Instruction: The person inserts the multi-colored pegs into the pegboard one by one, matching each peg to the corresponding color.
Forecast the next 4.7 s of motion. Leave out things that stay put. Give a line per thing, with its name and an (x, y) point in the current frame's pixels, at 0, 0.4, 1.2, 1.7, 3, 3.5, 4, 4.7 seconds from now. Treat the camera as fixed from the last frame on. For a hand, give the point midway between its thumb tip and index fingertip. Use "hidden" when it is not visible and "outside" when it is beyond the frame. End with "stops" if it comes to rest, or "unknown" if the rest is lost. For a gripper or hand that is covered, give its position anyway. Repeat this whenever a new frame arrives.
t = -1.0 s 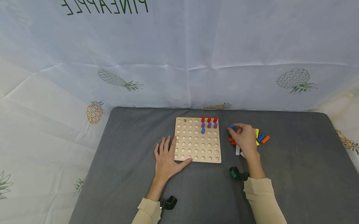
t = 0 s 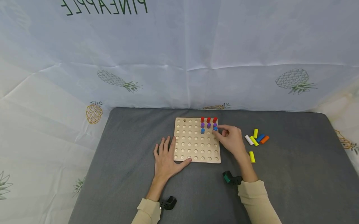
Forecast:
blue peg: (216, 129) (211, 130) stops
right hand: (215, 130) (211, 131) (210, 133) (209, 132) (226, 129) (242, 130) (260, 134) (265, 135)

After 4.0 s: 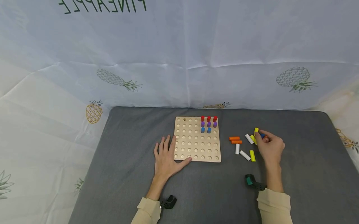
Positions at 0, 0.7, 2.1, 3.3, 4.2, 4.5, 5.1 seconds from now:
blue peg: (262, 135) (262, 133) (261, 131) (235, 126) (217, 130) stops
right hand: (260, 132) (266, 134) (262, 129) (236, 128) (217, 130) stops

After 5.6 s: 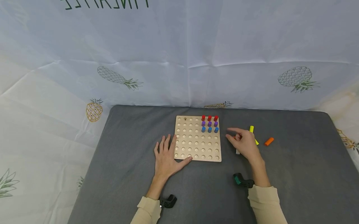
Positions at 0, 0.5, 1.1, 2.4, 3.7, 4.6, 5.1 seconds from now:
orange peg: (234, 138) (234, 138) (234, 138) (229, 133) (209, 133) (204, 135) (204, 135)
right hand: (228, 134) (232, 137) (233, 139) (230, 135) (209, 134) (203, 136) (203, 136)

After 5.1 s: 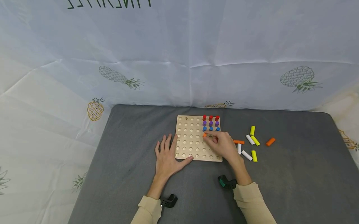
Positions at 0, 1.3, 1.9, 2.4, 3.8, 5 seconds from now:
orange peg: (239, 142) (239, 142) (239, 142) (239, 142) (236, 140) (223, 134)
right hand: (204, 136) (215, 138) (228, 140) (233, 142) (234, 141) (223, 137)

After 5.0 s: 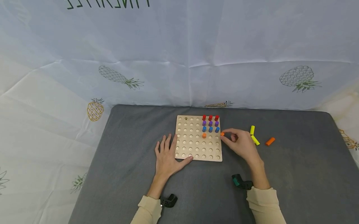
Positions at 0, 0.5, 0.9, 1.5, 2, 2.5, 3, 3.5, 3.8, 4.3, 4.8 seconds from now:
orange peg: (222, 134) (216, 133) (212, 134) stops
right hand: (223, 137) (216, 136) (212, 136) (211, 137) (211, 137) (211, 137) (224, 135) (242, 131) (256, 130) (270, 134) (275, 136)

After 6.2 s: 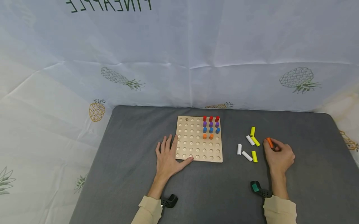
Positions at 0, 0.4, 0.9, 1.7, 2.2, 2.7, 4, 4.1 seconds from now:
orange peg: (270, 142) (267, 138) (259, 135) (241, 132) (226, 133) (220, 134) stops
right hand: (272, 141) (268, 140) (259, 137) (242, 134) (227, 135) (220, 136) stops

